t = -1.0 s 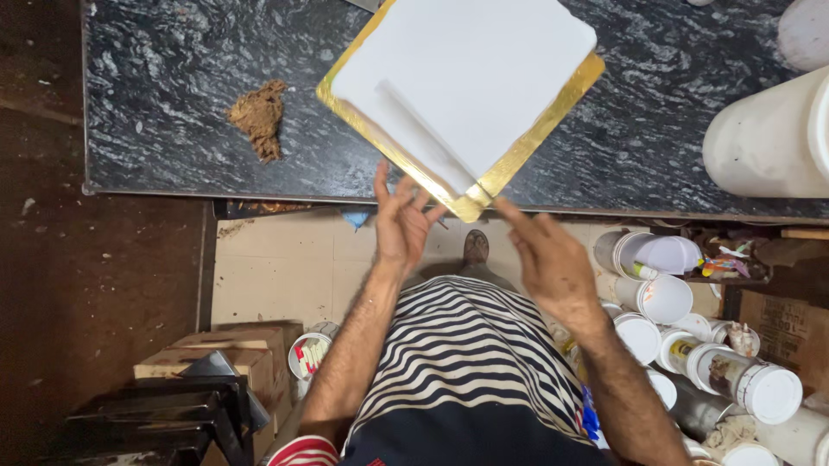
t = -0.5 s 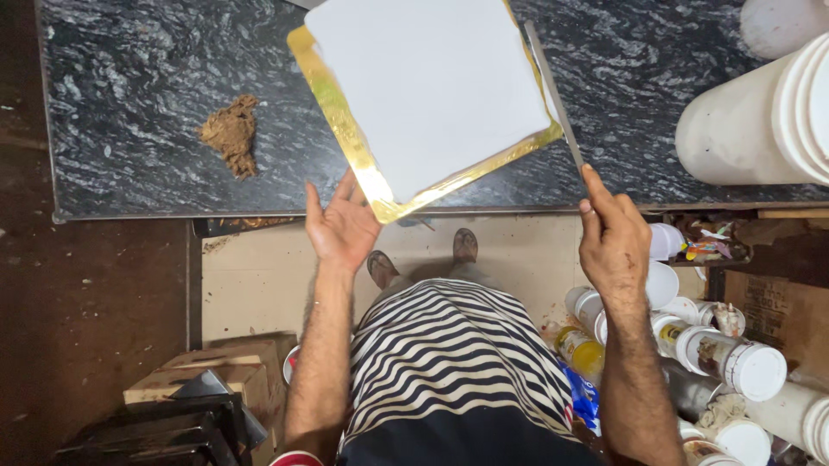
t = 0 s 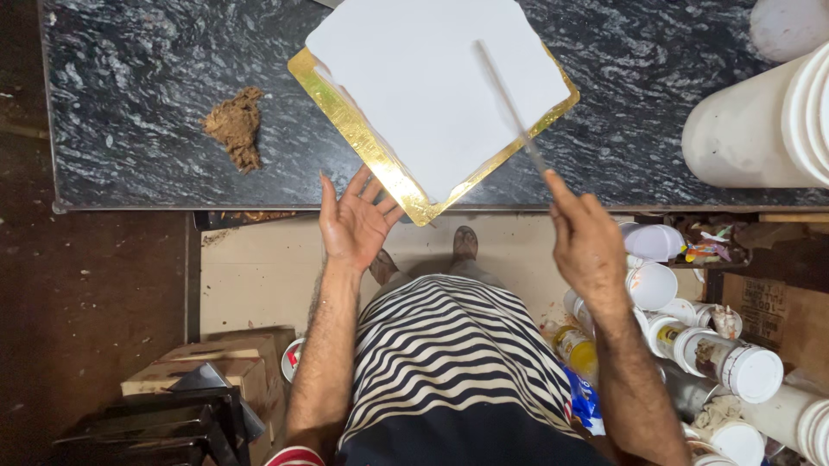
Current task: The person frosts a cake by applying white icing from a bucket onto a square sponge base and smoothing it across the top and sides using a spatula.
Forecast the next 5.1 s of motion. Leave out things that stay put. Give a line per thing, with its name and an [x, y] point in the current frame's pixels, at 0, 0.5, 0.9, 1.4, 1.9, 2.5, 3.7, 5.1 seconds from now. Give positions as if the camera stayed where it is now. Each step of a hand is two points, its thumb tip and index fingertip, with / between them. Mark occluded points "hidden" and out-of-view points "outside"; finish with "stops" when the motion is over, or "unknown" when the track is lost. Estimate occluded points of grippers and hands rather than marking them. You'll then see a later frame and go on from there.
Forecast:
square white-frosted cake on gold board: [434, 88] [431, 78] [439, 63] [431, 74] [452, 79] [468, 82] [464, 64] [477, 85]
long metal icing spatula: [518, 123] [463, 191] outside [703, 238] [463, 111] [482, 160] [762, 240] [488, 213]
left hand: [321, 178]/[378, 160] [342, 185]/[386, 170] [381, 194]/[395, 164] [355, 178]/[340, 130] [373, 156]/[342, 112] [388, 161]/[350, 110] [336, 174]/[381, 134] [320, 152]/[356, 118]
right hand: [554, 208]/[552, 170] [532, 251]/[518, 209] [786, 246]/outside [670, 309]/[696, 278] [536, 194]/[518, 156] [584, 215]/[535, 188] [743, 326]/[762, 297] [560, 263]/[544, 234]

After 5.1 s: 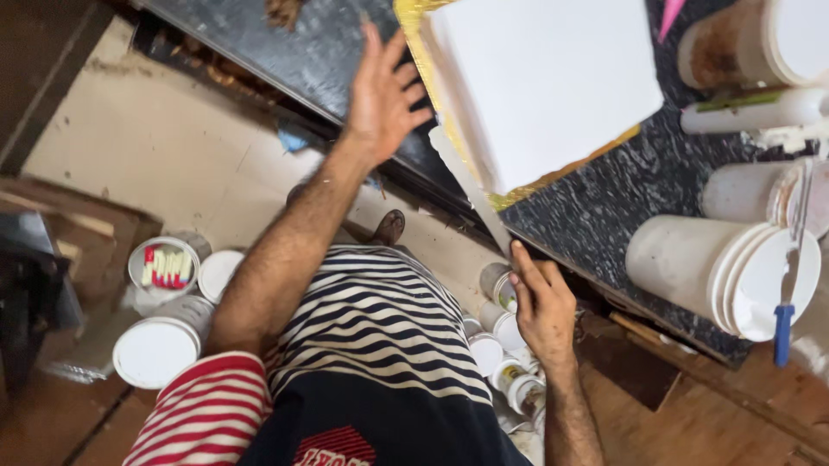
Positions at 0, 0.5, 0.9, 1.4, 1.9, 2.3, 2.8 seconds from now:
square white-frosted cake on gold board: [538, 80] [533, 49] [532, 63] [547, 82] [541, 87] [516, 82] [535, 68]
long metal icing spatula: [477, 201] [750, 298] [636, 295] [535, 118] [520, 179] [707, 210] [695, 324]
left hand: [361, 35]/[401, 32] [367, 72]/[421, 69] [362, 76]/[419, 64] [399, 70]/[425, 57] [390, 65]/[413, 54] [355, 31]/[391, 26] [350, 81]/[399, 67]
right hand: [512, 276]/[517, 245] [675, 332]/[715, 325] [583, 354]/[607, 339] [579, 221]/[568, 178] [577, 255]/[560, 218] [642, 281]/[657, 260] [625, 359]/[655, 351]

